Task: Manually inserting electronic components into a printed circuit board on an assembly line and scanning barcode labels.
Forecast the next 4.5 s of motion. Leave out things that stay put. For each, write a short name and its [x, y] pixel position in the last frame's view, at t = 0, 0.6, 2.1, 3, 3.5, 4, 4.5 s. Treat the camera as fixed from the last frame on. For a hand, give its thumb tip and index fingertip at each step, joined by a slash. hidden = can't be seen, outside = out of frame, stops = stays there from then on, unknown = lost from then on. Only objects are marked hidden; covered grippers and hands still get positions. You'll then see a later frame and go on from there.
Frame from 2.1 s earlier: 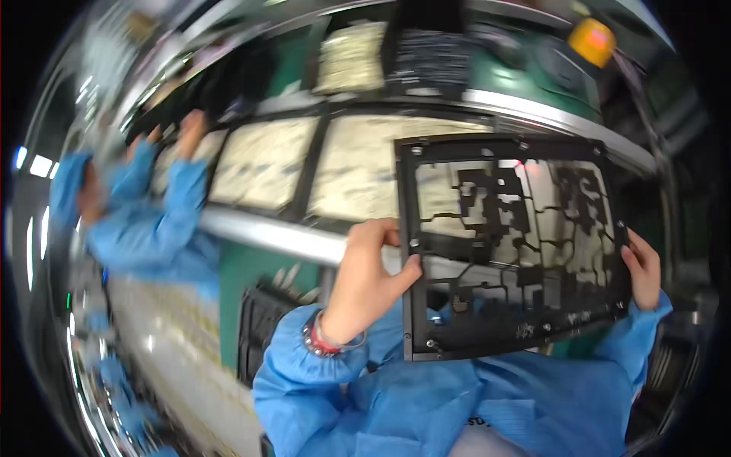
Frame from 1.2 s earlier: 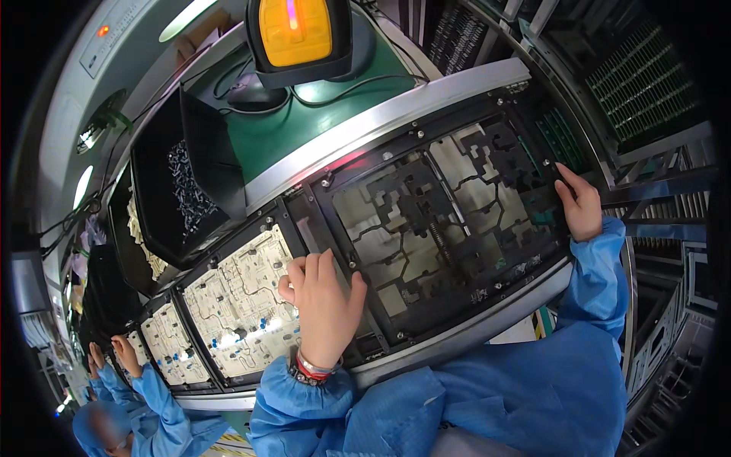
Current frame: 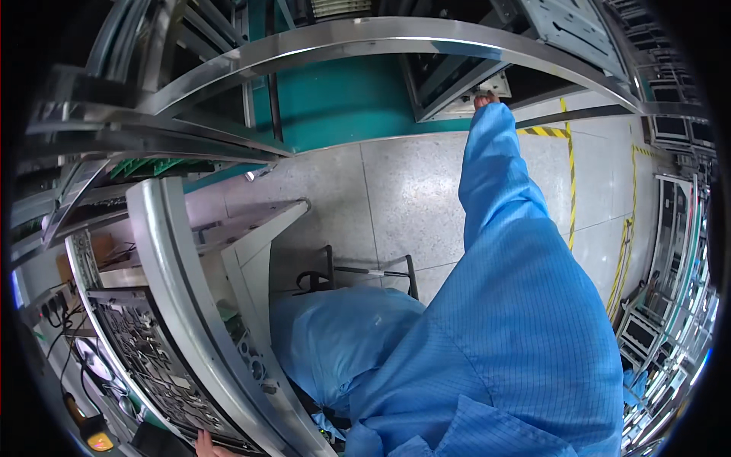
cream printed circuit board: [480, 94] [508, 148] [131, 362] [254, 341] [249, 402] [248, 415] [248, 424]
left hand: [211, 446]/[206, 434] [205, 440]/[201, 427] [401, 452]/outside outside outside outside outside
right hand: [486, 85]/[481, 87] [514, 206]/[516, 192] [182, 327]/[134, 293] [157, 288]/[140, 254] [152, 265]/[140, 244] [357, 427]/[318, 435] [306, 419]/[262, 420]

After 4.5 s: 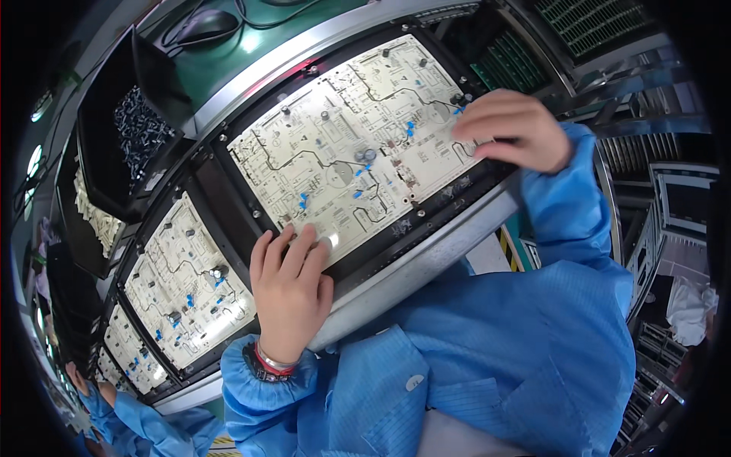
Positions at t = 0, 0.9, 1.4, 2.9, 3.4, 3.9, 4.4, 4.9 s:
cream printed circuit board: [352, 142] [368, 153] stops
yellow and black barcode scanner: outside outside outside [101, 364] [119, 339] [123, 351] [120, 347] hidden
left hand: [315, 276]/[322, 246] [269, 142]/[266, 132] [257, 149]/[257, 140] [382, 141]/[374, 76] unknown
right hand: [480, 161]/[463, 136] [506, 146]/[500, 136] [488, 31]/[473, 15] [79, 342]/[73, 384] [117, 332]/[104, 345] [123, 340]/[108, 340] [118, 329]/[108, 338] unknown

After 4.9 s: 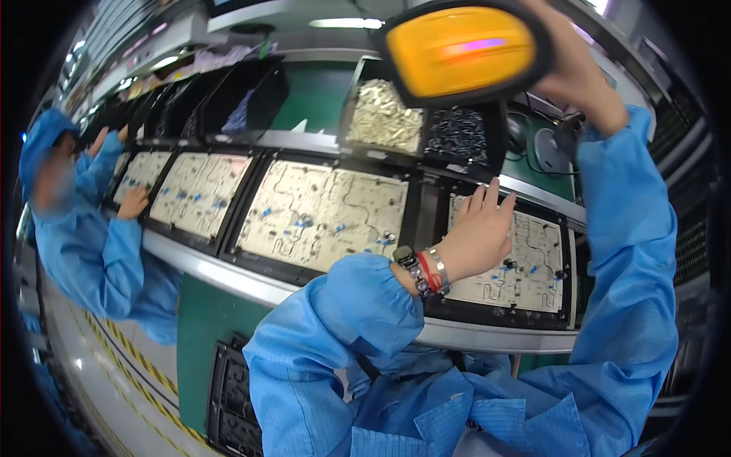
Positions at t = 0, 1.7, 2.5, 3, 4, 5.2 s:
yellow and black barcode scanner: [463, 51] [617, 150] [609, 184] stops
left hand: [504, 241]/[508, 195] [605, 181]/[590, 135] [515, 230]/[523, 212] [433, 303]/[448, 278] [442, 205]/[457, 187] [433, 234]/[428, 201]
right hand: [490, 64]/[493, 13] [623, 139]/[618, 126] [622, 229]/[621, 217] [533, 318]/[532, 295] [512, 210]/[509, 197] [583, 259]/[579, 251]

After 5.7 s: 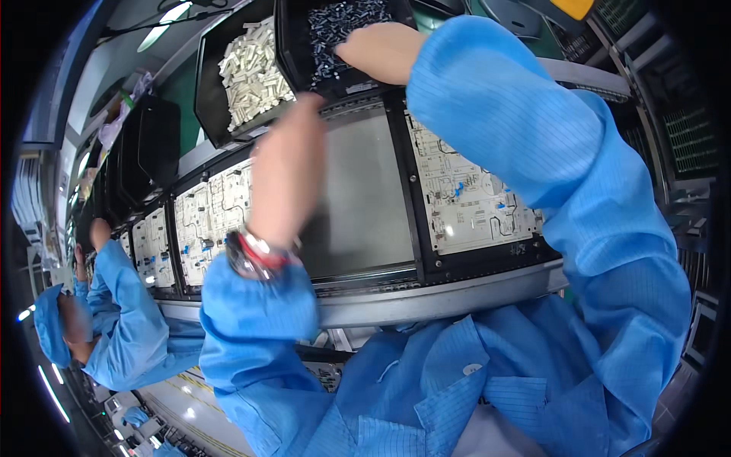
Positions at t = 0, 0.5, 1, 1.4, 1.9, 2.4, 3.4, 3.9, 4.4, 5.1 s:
small white connector: hidden hidden [253, 107] [315, 124] [406, 177] [407, 172] hidden hidden hidden hidden
left hand: [308, 137]/[310, 111] [252, 114]/[254, 110] [246, 114]/[253, 96] [305, 135]/[318, 104] [411, 189]/[413, 167] [411, 182]/[412, 159] [491, 166]/[499, 123] [492, 166]/[501, 115] [489, 161]/[503, 116] [380, 83]/[387, 64]
right hand: [353, 61]/[348, 61] [356, 60]/[360, 58] [358, 66]/[351, 63] [379, 71]/[383, 58] [484, 219]/[477, 213] [481, 220]/[472, 212] unknown

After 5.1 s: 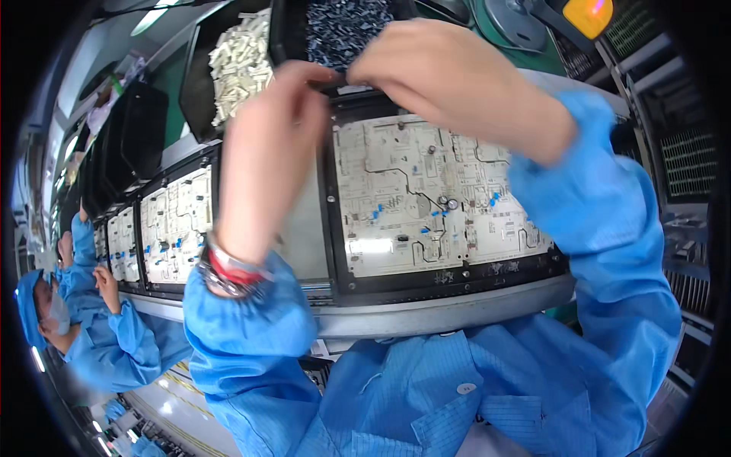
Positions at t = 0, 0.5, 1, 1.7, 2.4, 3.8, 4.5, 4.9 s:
black PCB carrier tray: [448, 197] [448, 197] [448, 197] [448, 197] [448, 197] [448, 197] [405, 201] [350, 212]
cream printed circuit board: [448, 192] [448, 192] [448, 192] [448, 192] [448, 192] [448, 192] [404, 195] [347, 207]
black PCB carrier tray: hidden hidden hidden hidden hidden hidden [343, 405] [329, 383]
small white connector: hidden hidden [250, 88] [437, 164] [470, 179] hidden hidden hidden
small black component: hidden hidden [346, 72] [482, 172] [484, 225] [438, 215] stops
left hand: [312, 104]/[323, 82] [248, 101]/[255, 92] [254, 102]/[257, 84] [432, 175]/[448, 148] [469, 191]/[472, 163] [506, 165]/[524, 137] [242, 286]/[222, 249] [268, 380]/[260, 381]
right hand: [389, 91]/[372, 83] [362, 56]/[352, 57] [364, 68]/[359, 67] [503, 171]/[496, 166] [502, 231]/[499, 223] [604, 147]/[602, 134] [512, 181]/[506, 159] [491, 170]/[487, 157]

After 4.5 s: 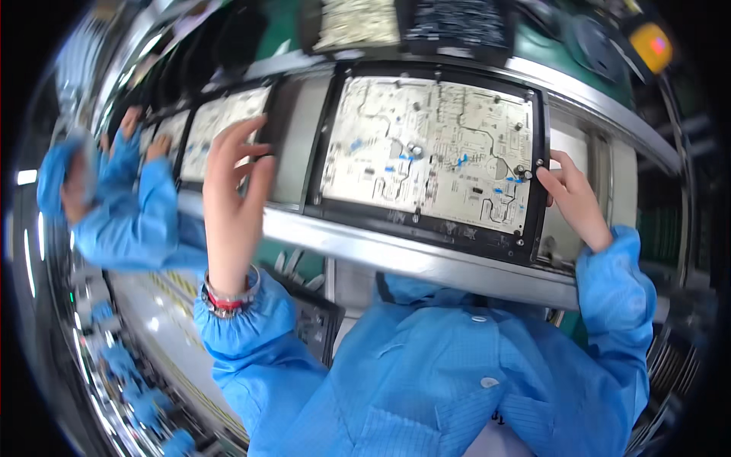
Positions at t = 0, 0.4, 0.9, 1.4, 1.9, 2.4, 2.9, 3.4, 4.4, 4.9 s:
black PCB carrier tray: [432, 158] [380, 151] [389, 148] [386, 141] stops
cream printed circuit board: [432, 152] [378, 146] [387, 141] stops
black PCB carrier tray: [306, 320] [309, 334] [302, 368] [527, 357] [608, 229] [593, 206] [608, 174] [597, 97] [636, 236] [620, 260]
cream printed circuit board: hidden hidden hidden hidden hidden hidden hidden [549, 411] [627, 351] [670, 189]
left hand: [263, 172]/[259, 131] [253, 309]/[245, 308] [239, 358]/[229, 353] [565, 422]/[575, 382] [554, 204]/[541, 169] [542, 194]/[533, 170] [567, 168]/[556, 153] [534, 93]/[522, 95] [577, 234]/[576, 221] [540, 281]/[548, 242]
right hand: [537, 170]/[537, 152] [517, 149]/[517, 142] [505, 141]/[514, 137] [613, 400]/[614, 340] [688, 232]/[676, 227] [667, 186]/[654, 189] [641, 371]/[638, 358] [547, 409]/[549, 409] [590, 445]/[616, 410] [675, 279]/[681, 248]

